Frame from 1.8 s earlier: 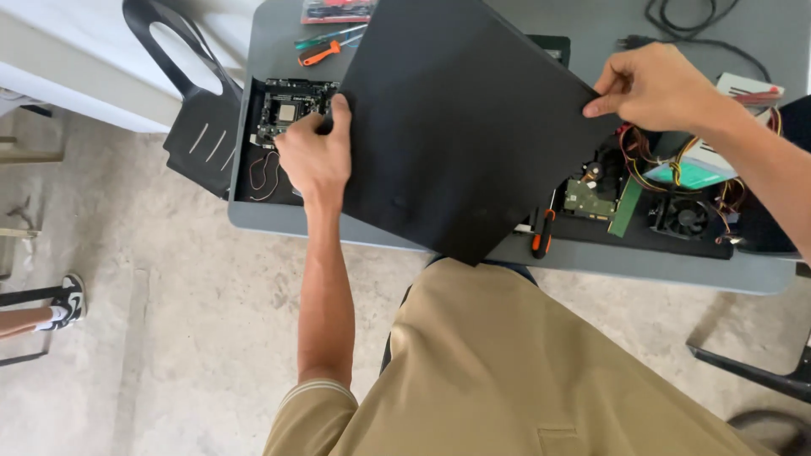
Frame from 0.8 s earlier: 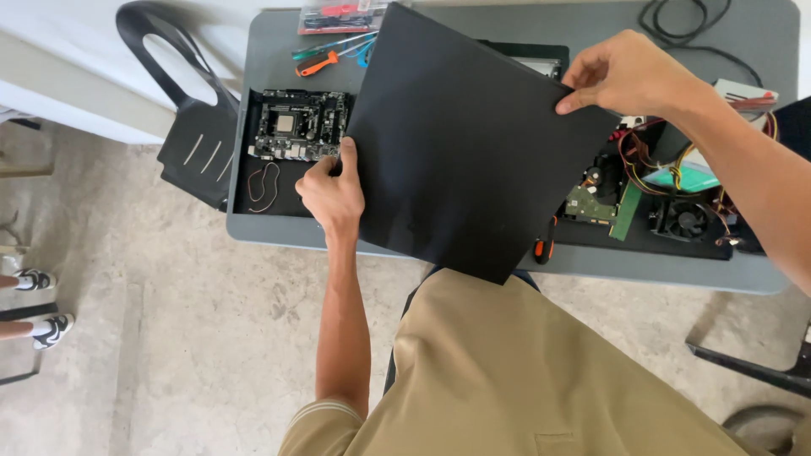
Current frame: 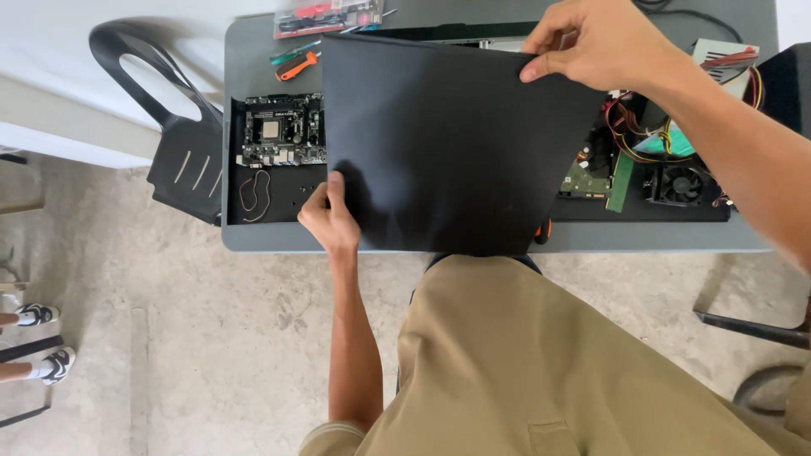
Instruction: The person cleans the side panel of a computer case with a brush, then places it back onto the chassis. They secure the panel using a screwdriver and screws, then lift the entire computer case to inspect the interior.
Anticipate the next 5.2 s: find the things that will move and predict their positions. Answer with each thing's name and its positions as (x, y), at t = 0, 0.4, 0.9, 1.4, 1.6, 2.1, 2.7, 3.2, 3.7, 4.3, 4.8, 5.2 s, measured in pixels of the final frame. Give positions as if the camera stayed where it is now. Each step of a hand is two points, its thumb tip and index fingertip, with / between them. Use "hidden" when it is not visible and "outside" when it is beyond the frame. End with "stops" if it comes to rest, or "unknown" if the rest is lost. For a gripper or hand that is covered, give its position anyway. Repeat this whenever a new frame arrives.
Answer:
black side panel: (450, 149) (438, 181) (462, 199) (451, 197) (450, 202) (446, 180) (449, 171) (442, 177) (416, 180) (410, 182) (412, 185) (421, 187)
left hand: (329, 173)/(327, 214) (372, 162)/(357, 161) (396, 195)/(380, 193) (360, 185)/(344, 180) (357, 185)/(343, 172) (327, 174)/(315, 169) (296, 176)/(286, 159) (301, 183)/(291, 169) (312, 204)/(286, 184) (316, 205)/(291, 188) (324, 201)/(304, 194) (333, 204)/(308, 196)
right hand: (524, 82)/(531, 65) (516, 132)/(537, 120) (533, 109)/(569, 124) (607, 108)/(576, 124) (596, 119)/(574, 129) (620, 79)/(625, 92) (655, 73)/(677, 26) (634, 86)/(650, 71) (636, 97)/(630, 107) (647, 89)/(627, 101) (636, 98)/(600, 110) (567, 114)/(569, 102)

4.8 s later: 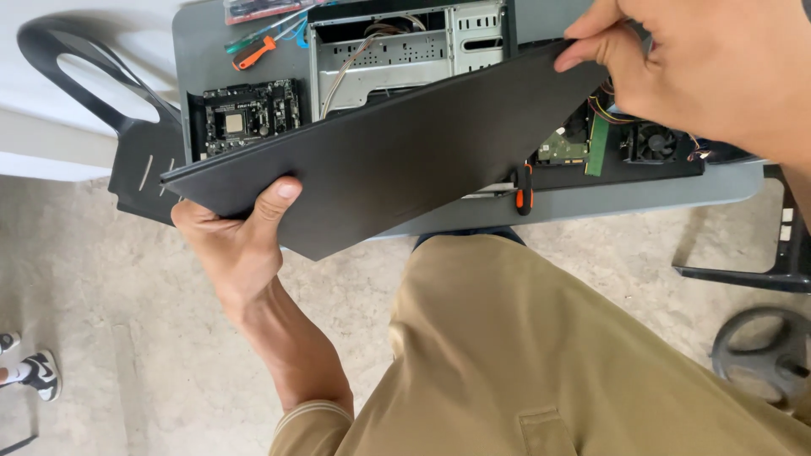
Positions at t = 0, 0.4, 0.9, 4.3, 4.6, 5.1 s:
black side panel: (387, 149) (397, 150) (398, 139) (419, 119) (436, 124) (436, 147)
left hand: (294, 174)/(271, 169) (304, 177)/(276, 170) (326, 157)/(304, 163) (320, 153)/(285, 158) (275, 109)/(268, 100) (329, 100)/(318, 85)
right hand: (614, 33)/(577, 51) (544, 56)/(545, 42) (565, 20)/(526, 45) unknown

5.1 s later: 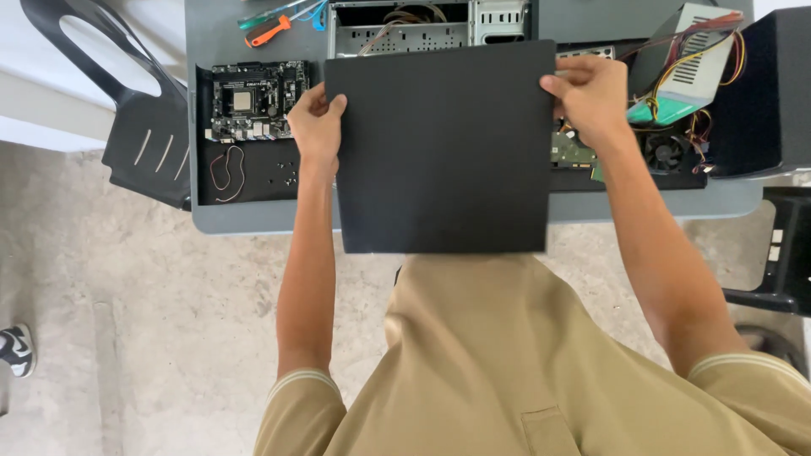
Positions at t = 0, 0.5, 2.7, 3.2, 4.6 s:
black side panel: (442, 149) (437, 115) (434, 96) (438, 88) (447, 87)
computer case chassis: (431, 28) (431, 28) (423, 169) (414, 173) (414, 173)
left hand: (340, 94)/(329, 79) (349, 55)/(340, 68) (360, 83)/(346, 67) (362, 85)/(355, 99) (366, 166)/(355, 164)
right hand: (541, 78)/(550, 66) (529, 42)/(538, 32) (488, 59)/(505, 34) (459, 91)/(481, 46) (446, 154)/(464, 126)

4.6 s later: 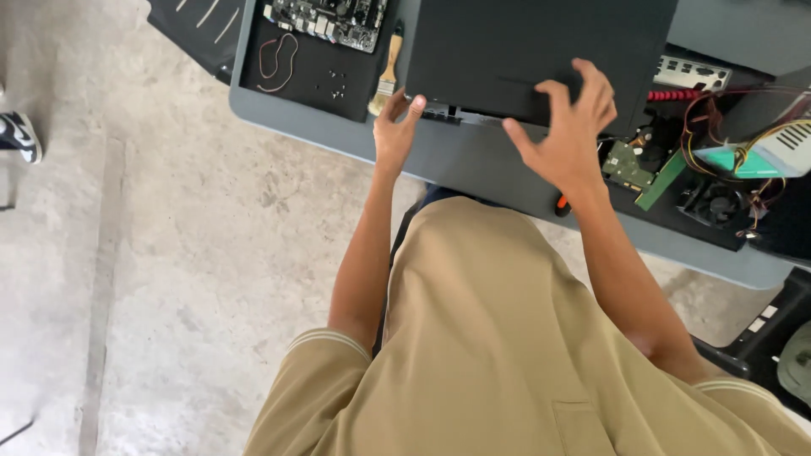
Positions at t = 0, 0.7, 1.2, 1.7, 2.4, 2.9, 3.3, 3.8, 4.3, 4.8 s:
orange and black screwdriver: (563, 204) (563, 204) (563, 204) (585, 209) (579, 224) (536, 208) (507, 193) (489, 181) (544, 159) (557, 165)
small screw: hidden hidden hidden hidden hidden hidden hidden hidden (377, 101) (427, 117)
left hand: (418, 99)/(406, 91) (334, 74)/(331, 73) (334, 81)/(331, 74) (376, 106)/(367, 93) (483, 140)/(478, 129) (347, 108)/(345, 104) (319, 89)/(315, 83) (340, 71)/(342, 69) (360, 86)/(365, 86) (423, 115)/(425, 107)
right hand: (507, 121)/(538, 97) (521, 188)/(530, 200) (569, 201)/(576, 204) (572, 206)/(583, 209) (570, 238)/(573, 221) (534, 222)/(543, 209) (509, 210)/(515, 199) (501, 202)/(501, 196) (552, 184)/(550, 163) (561, 187)/(558, 166)

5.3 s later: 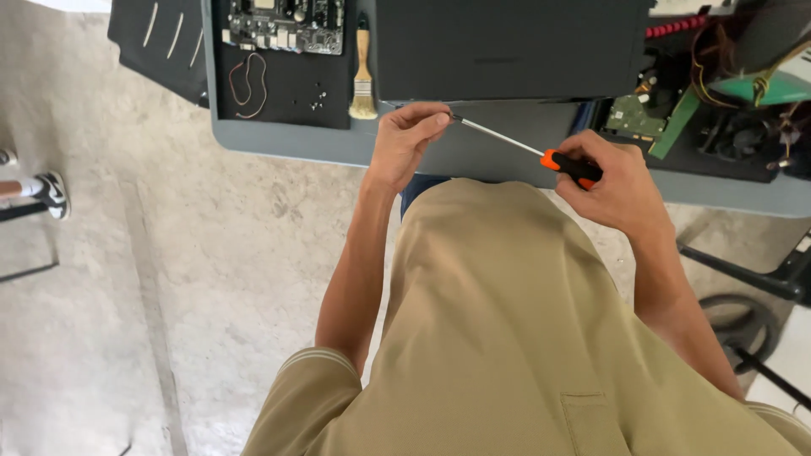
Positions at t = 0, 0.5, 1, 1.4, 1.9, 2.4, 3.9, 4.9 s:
orange and black screwdriver: (561, 163) (600, 192) (623, 204) (621, 207) (602, 205) (602, 207) (589, 213) (590, 217)
small screw: (452, 117) (503, 128) (528, 142) (581, 111) (584, 107) (592, 103) hidden hidden
left hand: (446, 117)/(449, 110) (499, 130)/(501, 123) (524, 139)/(525, 137) (580, 110)/(578, 109) (583, 103)/(583, 100) (590, 111)/(597, 109) (615, 119)/(594, 128) (607, 113)/(603, 113)
right hand: (573, 182)/(562, 161) (598, 205)/(600, 187) (618, 216)/(623, 197) (619, 221)/(617, 205) (601, 220)/(596, 202) (605, 212)/(588, 212) (592, 156)/(583, 162) (587, 150)/(592, 147)

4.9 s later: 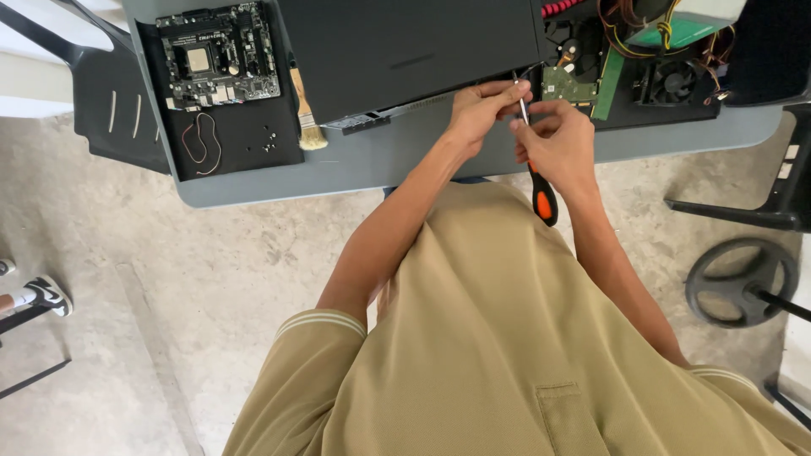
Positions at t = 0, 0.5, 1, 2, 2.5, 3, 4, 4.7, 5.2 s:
orange and black screwdriver: (540, 186) (534, 183) (538, 182) (539, 180) (546, 181) (549, 177) (554, 170) (570, 176) (575, 71)
left hand: (528, 85)/(527, 86) (531, 81)/(516, 91) (520, 80)/(529, 80) (503, 60)/(509, 81) (497, 70)/(491, 54) (504, 65)/(533, 16) (512, 64)/(532, 9) (517, 61)/(531, 7) (432, 41)/outside
right hand: (518, 123)/(523, 119) (519, 115)/(515, 119) (516, 110)/(519, 115) (520, 101)/(516, 110) (515, 104)/(524, 108) (523, 98)/(522, 102) (522, 74)/(517, 84) (538, 86)/(528, 95) outside

